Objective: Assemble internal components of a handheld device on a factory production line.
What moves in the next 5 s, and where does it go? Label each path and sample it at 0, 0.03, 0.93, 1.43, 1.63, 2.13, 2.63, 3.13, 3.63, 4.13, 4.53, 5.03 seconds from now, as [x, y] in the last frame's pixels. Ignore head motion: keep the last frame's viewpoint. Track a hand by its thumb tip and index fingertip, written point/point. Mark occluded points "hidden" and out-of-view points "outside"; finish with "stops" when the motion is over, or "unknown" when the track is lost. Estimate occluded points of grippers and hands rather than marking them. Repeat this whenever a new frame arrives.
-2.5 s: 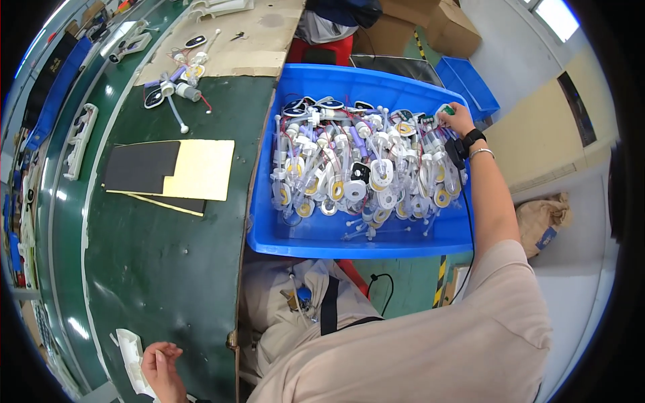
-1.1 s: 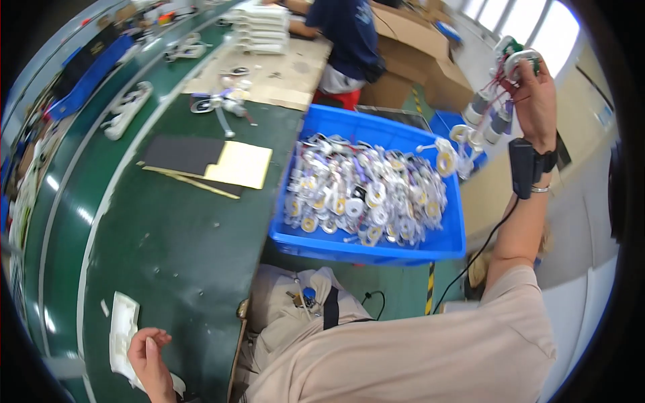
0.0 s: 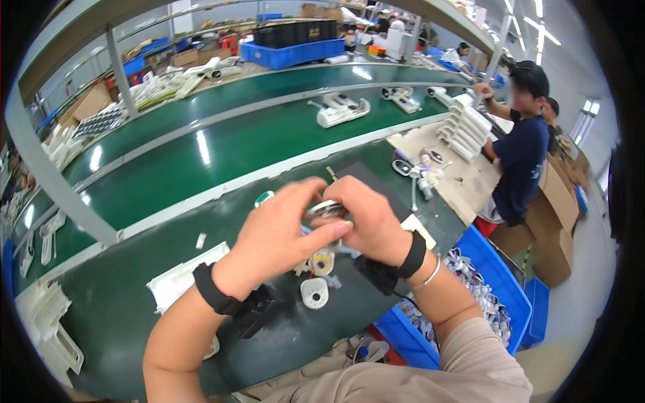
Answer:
wired motor, battery and tube assembly: [326, 232] [331, 229] [224, 231] [236, 282] [250, 270] [210, 294] [194, 294] [189, 278] [183, 281] [185, 281] [188, 276] [159, 303]
left hand: [334, 220]/[322, 191] [342, 218]/[331, 192] [175, 140]/[197, 162] [168, 171]/[189, 189] [187, 216]/[181, 206] [123, 301]/[114, 266] [147, 307]/[143, 298] [156, 292]/[145, 276] [152, 296]/[137, 279] [157, 302]/[144, 281] [156, 309]/[148, 297] [163, 314]/[156, 303]
right hand: [329, 216]/[329, 187] [330, 220]/[333, 187] [304, 219]/[304, 199] [235, 306]/[242, 222] [237, 292]/[230, 267] [200, 293]/[196, 214] [208, 302]/[196, 285] [201, 288]/[203, 275] [197, 292]/[198, 280] [196, 291]/[195, 276] [179, 312]/[176, 305] [169, 293]/[160, 292]

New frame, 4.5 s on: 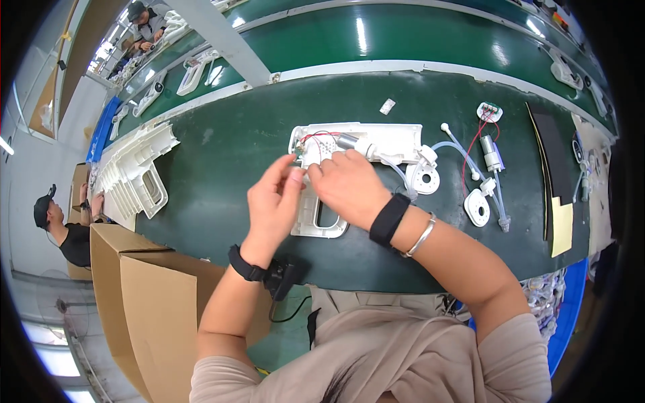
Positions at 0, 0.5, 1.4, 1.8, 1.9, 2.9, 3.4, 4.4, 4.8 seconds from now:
wired motor, battery and tube assembly: [355, 144] [301, 165] [305, 165] [349, 154] [349, 156] [398, 153] [402, 158] [360, 157] [360, 160]
white gun-shaped housing half: [335, 154] [335, 154] [335, 154] [335, 154] [335, 154] [335, 154] [335, 154] [353, 181] [357, 184]
left hand: [296, 171]/[289, 154] [300, 179]/[295, 164] [313, 218]/[315, 193] [305, 213]/[307, 187] [302, 200]/[306, 175] [387, 161]/[375, 163] [387, 172]/[377, 169] [334, 203]/[326, 150] [330, 197]/[325, 150]
right hand: [324, 182]/[324, 173] [322, 157]/[309, 152] [325, 181]/[329, 181] [386, 162]/[378, 155] [422, 203]/[421, 194] [410, 142]/[421, 147] [403, 172]/[411, 145] [423, 147]/[441, 152] [424, 157]/[443, 160]

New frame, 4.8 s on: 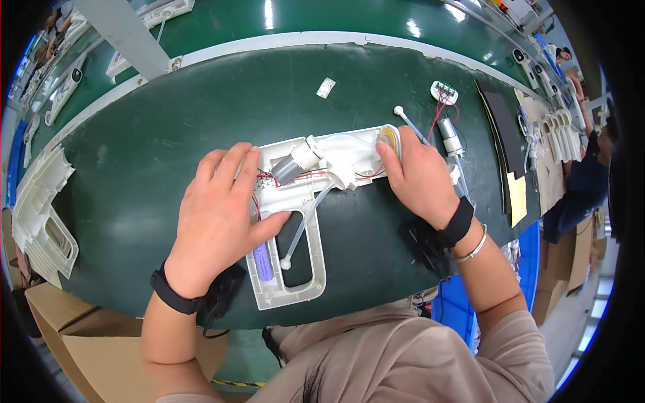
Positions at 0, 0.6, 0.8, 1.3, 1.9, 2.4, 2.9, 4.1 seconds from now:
wired motor, battery and tube assembly: [300, 160] [302, 166] [298, 168] [299, 171] [316, 161] [368, 155] [355, 167] [309, 169]
left hand: [267, 214]/[253, 153] [266, 217]/[256, 154] [265, 217]/[253, 157] [276, 220]/[256, 163] [283, 177]/[283, 136] [344, 155]/[336, 153] [342, 163]/[337, 160] [280, 172]/[285, 117]
right hand: [381, 147]/[401, 148] [384, 151]/[406, 154] [378, 152]/[395, 157] [378, 150]/[393, 154] [390, 147]/[377, 134] [392, 154]/[380, 141] [384, 196]/[368, 176] [355, 181]/[357, 168]

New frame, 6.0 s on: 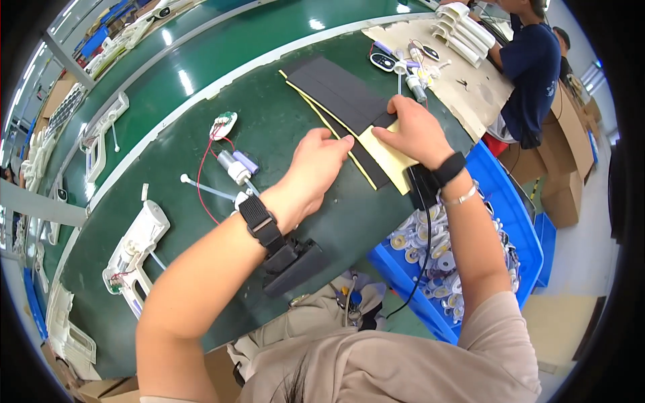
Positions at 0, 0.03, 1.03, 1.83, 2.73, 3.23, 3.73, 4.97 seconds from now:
black foam pad sheet with yellow backing: [358, 116] [357, 116] [319, 134] [316, 138] [316, 138] [328, 137] [308, 158] [313, 139]
small black foam pad: [385, 119] [386, 117] [356, 155] [122, 257] stops
small black foam pad: hidden hidden hidden hidden hidden [358, 139] [397, 115] [134, 305]
left hand: [363, 138]/[341, 137] [359, 132]/[340, 137] [328, 117]/[342, 127] [183, 329]/[162, 313] [266, 296]/[254, 255] [355, 200]/[338, 147] [343, 229]/[326, 188] [178, 324]/[142, 316]
right hand: [376, 131]/[394, 113] [376, 130]/[394, 112] [371, 156]/[366, 135] [132, 255]/[121, 251] [336, 165]/[344, 151] [354, 148]/[365, 136] [404, 120]/[396, 97] [148, 301]/[130, 295]

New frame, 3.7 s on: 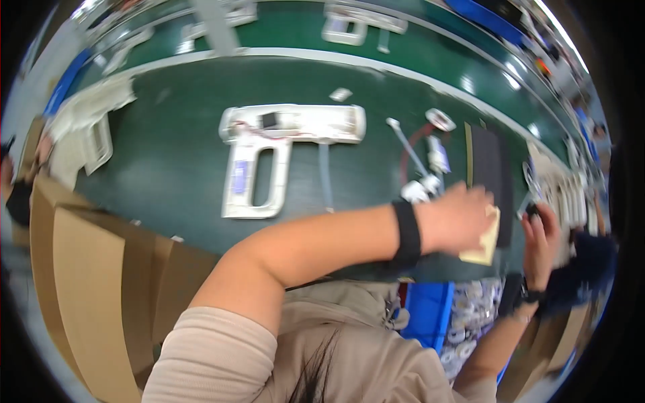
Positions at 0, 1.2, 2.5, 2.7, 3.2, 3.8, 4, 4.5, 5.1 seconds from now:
wired motor, battery and tube assembly: [280, 121] [280, 121] outside [328, 1] [318, 11] [366, 11] stops
white gun-shaped housing half: [272, 139] [272, 139] outside [328, 6] [317, 17] [364, 17] stops
black foam pad sheet with yellow backing: [484, 191] [485, 182] [485, 182] [485, 182] [485, 182] [481, 186] [482, 187] [495, 188] [512, 158]
small black foam pad: [269, 120] [269, 120] outside outside [318, 6] [335, 4] [342, 3] [364, 2] [364, 2]
small black foam pad: [532, 212] [353, 13] stops
small black foam pad: hidden hidden hidden hidden hidden hidden hidden [497, 191] [550, 200]
left hand: [473, 249]/[483, 217] [275, 221]/[245, 183] [317, 13]/[290, 12] [321, 23]/[298, 20] [317, 36]/[294, 28] [481, 191]/[474, 175] [483, 169]/[476, 172] [494, 176]/[491, 183] [508, 153]/[503, 162]
right hand: [532, 217]/[536, 201] [289, 178]/[276, 156] [570, 310]/[560, 299] [567, 279]/[550, 283] [535, 269]/[523, 261] [493, 197]/[499, 192] [491, 196]/[498, 193] [491, 199]/[498, 188] [544, 206]/[554, 200]

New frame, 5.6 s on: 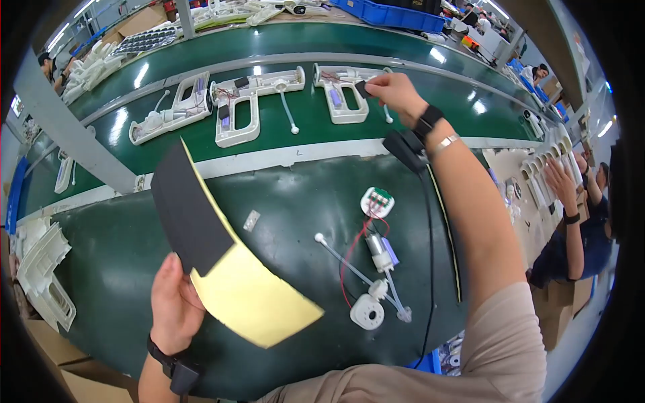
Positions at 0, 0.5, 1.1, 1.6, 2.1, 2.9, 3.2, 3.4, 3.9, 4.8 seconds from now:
black foam pad sheet with yellow backing: [222, 252] [217, 245] [192, 221] [249, 211] [252, 214] [224, 229] [213, 237] [209, 245] [179, 291] [207, 283]
small black foam pad: [363, 89] [346, 94] [352, 95] [362, 95] [362, 95] [362, 95] [362, 95] [362, 95] [362, 95] hidden
small black foam pad: hidden hidden hidden [266, 208] [399, 71] [373, 72] [374, 73] [374, 73] [374, 73] hidden
left hand: [172, 254]/[191, 242] [181, 257]/[195, 255] [167, 222]/[175, 217] [237, 182]/[253, 171] [215, 215]/[223, 190] [199, 247]/[205, 228] [196, 241]/[202, 221] [184, 234]/[195, 212] [155, 274]/[163, 252] [200, 295]/[204, 276]
right hand: [366, 89]/[364, 89] [347, 92]/[350, 93] [317, 102]/[317, 93] [284, 216]/[270, 196] [391, 92]/[395, 73] [380, 77]/[373, 69] [379, 61]/[376, 52] [356, 125]/[348, 115] [278, 203]/[268, 185] [252, 103]/[248, 91]

